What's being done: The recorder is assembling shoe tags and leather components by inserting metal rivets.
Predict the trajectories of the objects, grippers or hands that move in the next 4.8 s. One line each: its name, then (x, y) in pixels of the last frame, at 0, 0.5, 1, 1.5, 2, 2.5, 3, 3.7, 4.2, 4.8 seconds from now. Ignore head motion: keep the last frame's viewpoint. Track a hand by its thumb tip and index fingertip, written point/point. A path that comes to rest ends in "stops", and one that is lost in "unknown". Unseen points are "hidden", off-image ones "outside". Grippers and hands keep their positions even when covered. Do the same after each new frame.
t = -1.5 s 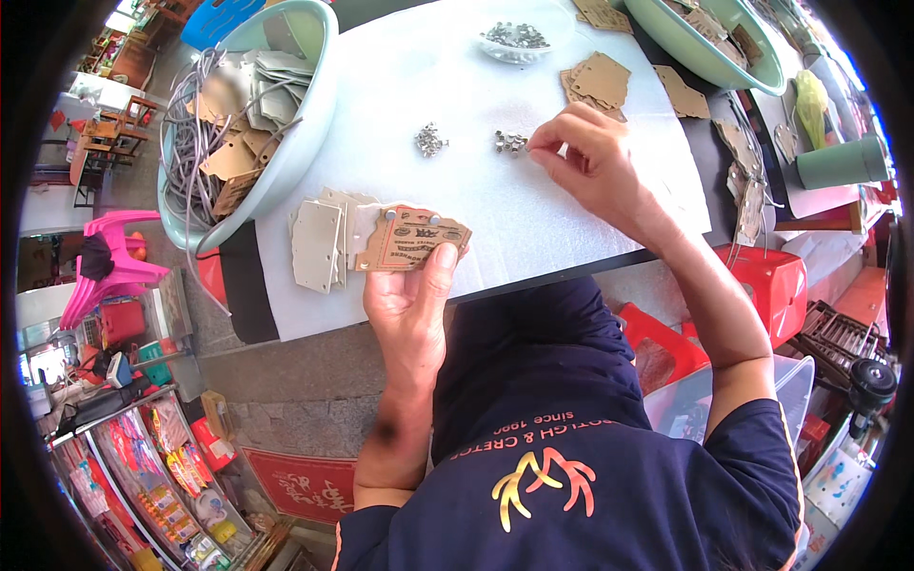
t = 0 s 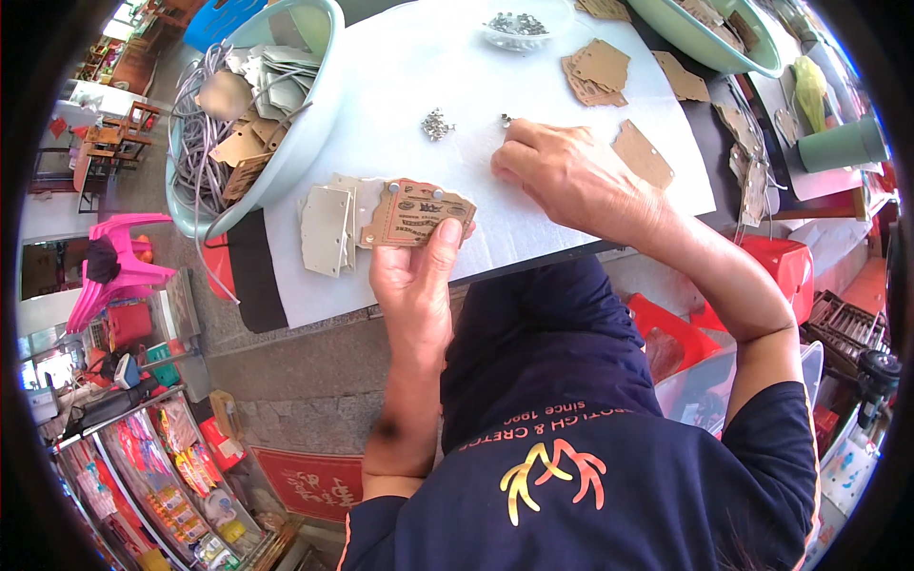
riveted brown tag with white backing: (417, 216) (409, 213) (410, 216) (422, 215) (437, 220) (442, 235) (442, 238) (433, 225) (427, 205) (435, 219)
small metal rivet cap: hidden (503, 181) (505, 184) (483, 219) (495, 225) (495, 224) (493, 226) (486, 225) (482, 207) (494, 216)
left hand: (451, 224)/(423, 185) (437, 224)/(409, 180) (442, 225)/(412, 181) (450, 223)/(415, 179) (473, 231)/(447, 192) (477, 241)/(446, 197) (476, 241)/(469, 208) (458, 228)/(425, 186) (450, 214)/(434, 173) (467, 224)/(434, 182)
right hand: (521, 172)/(511, 161) (534, 176)/(533, 167) (520, 185)/(523, 174) (498, 230)/(500, 219) (507, 237)/(509, 221) (504, 236)/(509, 219) (499, 239)/(508, 221) (491, 236)/(504, 216) (500, 217)/(495, 197) (507, 225)/(501, 214)

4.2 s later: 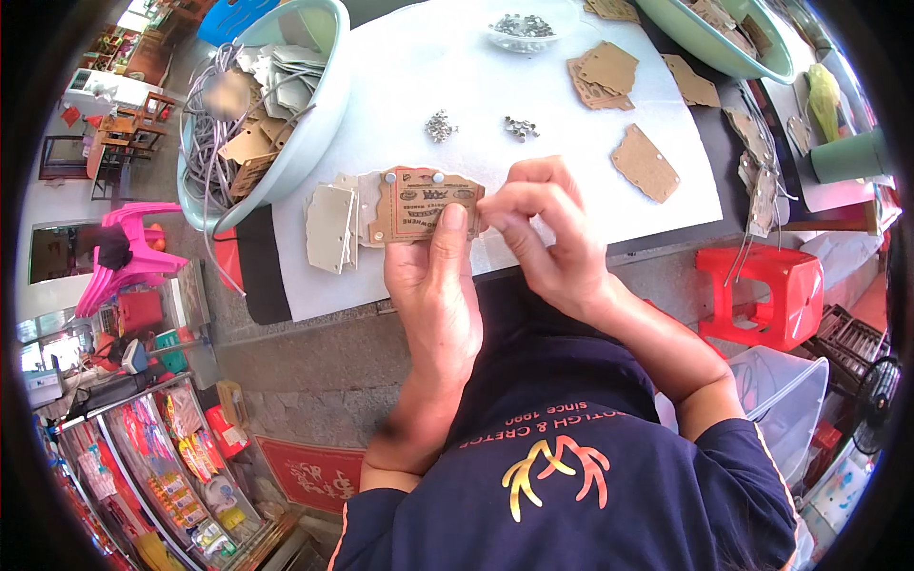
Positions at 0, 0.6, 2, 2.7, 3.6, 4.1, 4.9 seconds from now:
riveted brown tag with white backing: (426, 206) (434, 219) (444, 228) (451, 214) hidden hidden hidden
brown printed tag: (607, 67) (607, 67) (607, 67) (607, 67) (607, 67) (610, 68) (653, 54)
small metal rivet cap: (480, 208) (493, 218) (501, 209) hidden hidden hidden hidden
left hand: (448, 215)/(434, 174) (464, 225)/(433, 184) (479, 222)/(469, 197) (480, 222)/(454, 179) (486, 230)/(495, 222) (493, 233)/(498, 227) (494, 231)/(499, 225)
right hand: (498, 219)/(493, 200) (505, 228)/(500, 216) (504, 222)/(504, 198) (508, 220)/(512, 211) (687, 30)/(659, 20) (619, 74)/(628, 38) (663, 80)/(657, 60)

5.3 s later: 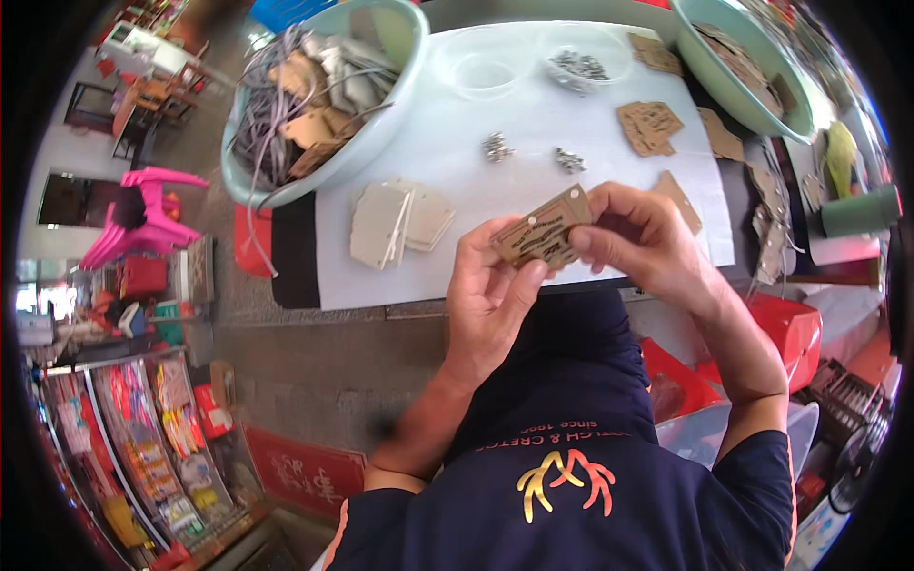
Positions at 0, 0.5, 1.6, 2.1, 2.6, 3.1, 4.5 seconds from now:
brown printed tag: (544, 231) (435, 315) (440, 282) (413, 265) (425, 215) (434, 223) (444, 244)
grey-white leather piece: (428, 218) (420, 227) (446, 198) (446, 207) (423, 249) (424, 257) (434, 265)
grey-white leather piece: hidden hidden (443, 198) (444, 207) (414, 247) stops
left hand: (534, 264)/(512, 216) (419, 321)/(425, 302) (425, 293)/(432, 270) (395, 275)/(385, 235) (437, 270)/(408, 217) (438, 282)/(410, 228) (451, 274)/(437, 241)
right hand: (580, 238)/(581, 232) (432, 216)/(420, 208) (495, 200)/(492, 212) (497, 233)/(500, 224) (480, 267)/(488, 252) (480, 273)/(473, 250) (469, 288)/(475, 267)

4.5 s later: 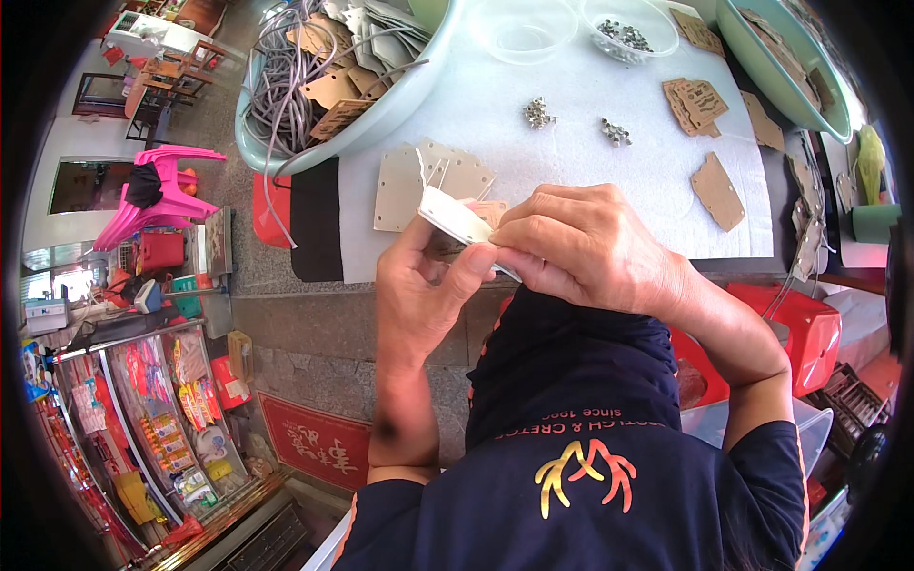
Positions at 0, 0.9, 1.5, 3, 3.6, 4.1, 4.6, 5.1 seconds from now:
brown printed tag: (483, 213) (446, 233) (406, 270) (481, 247) (507, 244) (546, 213) (573, 229) (596, 224)
grey-white leather piece: (471, 236) (513, 167) (521, 175) (506, 235) (533, 274) (567, 194) (553, 235) (543, 235)
grey-white leather piece: (457, 218) (405, 206) (420, 214) stops
left hand: (492, 246)/(475, 209) (353, 192)/(434, 201) (377, 235)/(400, 240) (487, 225)/(454, 172) (520, 249)/(491, 160) (521, 234)/(529, 206) (518, 230)/(558, 201) (504, 217)/(555, 198)
right hand: (511, 262)/(519, 239) (559, 174)/(554, 186) (564, 178)/(558, 200) (544, 247)/(527, 267) (546, 241)/(537, 239) (580, 212)/(567, 189) (582, 225)/(575, 184) (602, 218)/(600, 178)

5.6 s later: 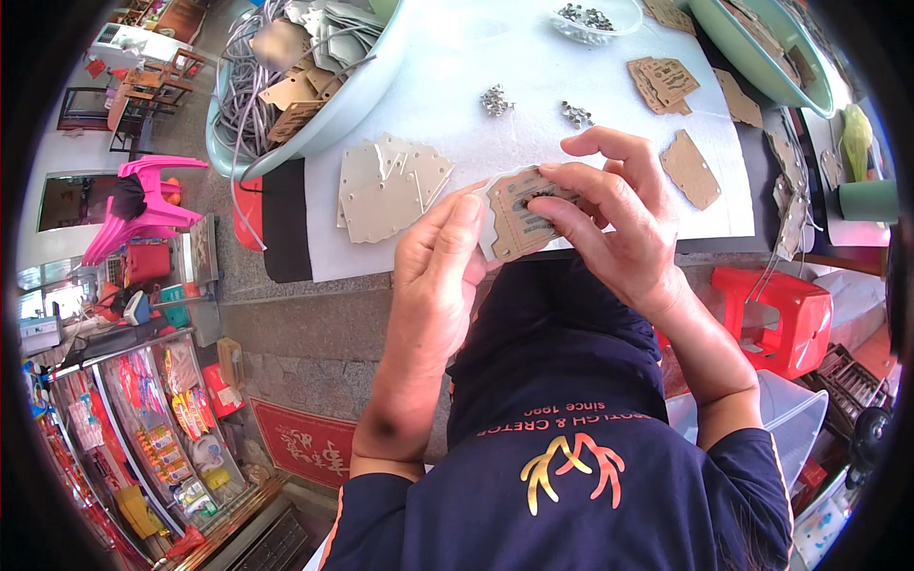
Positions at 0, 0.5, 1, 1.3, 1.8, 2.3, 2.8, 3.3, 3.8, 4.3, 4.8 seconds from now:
brown printed tag: (530, 213) (522, 212) (522, 211) (524, 211) (539, 219) (536, 232) (541, 232) (556, 245) (549, 238) (575, 254) (556, 220)
grey-white leather piece: (490, 223) (484, 223) (478, 205) (477, 205) (481, 208) (479, 218) (483, 220) (519, 235) (513, 228) (545, 249) (502, 205)
left hand: (461, 200)/(510, 180) (465, 197)/(514, 182) (497, 206)/(516, 179) (503, 206)/(516, 177) (506, 207)/(524, 187) (513, 209)/(510, 173) (504, 213)/(513, 175) (485, 207)/(521, 216) (487, 202)/(517, 213) (516, 218)/(538, 212) (520, 208)/(520, 188)
right hand: (544, 205)/(556, 170) (536, 205)/(551, 172) (534, 206)/(552, 172) (535, 211)/(552, 177) (540, 217)/(554, 181) (558, 201)/(538, 212) (555, 214)/(536, 195) (581, 215)/(551, 202) (563, 228)/(558, 202) (592, 229)/(558, 209) (563, 211)/(560, 202)

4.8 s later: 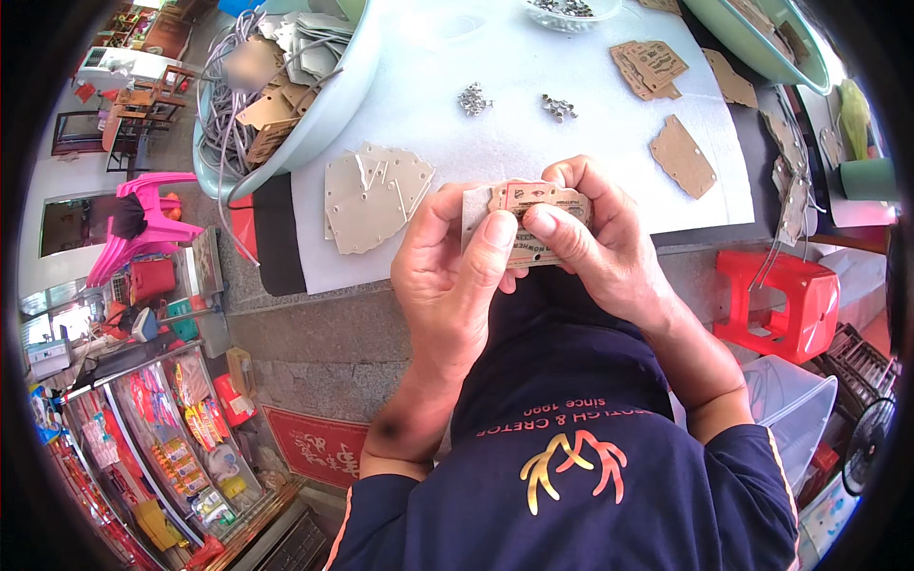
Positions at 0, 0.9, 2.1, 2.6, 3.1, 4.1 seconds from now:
brown printed tag: (536, 223) (524, 230) (531, 249) (517, 242) (516, 240) (548, 263)
grey-white leather piece: (478, 211) (469, 223) (480, 239) (464, 226) (464, 224) (502, 236)
small metal rivet: hidden hidden hidden hidden (488, 96) (525, 216)
left hand: (495, 214)/(497, 192) (484, 225)/(477, 203) (500, 245)/(493, 229) (485, 229)/(481, 203) (486, 230)/(482, 205) (524, 241)/(507, 218)
right hand: (541, 214)/(541, 203) (526, 225)/(520, 203) (538, 269)/(548, 235) (522, 105)/(526, 97) (506, 94)/(510, 85) (540, 224)/(543, 224)

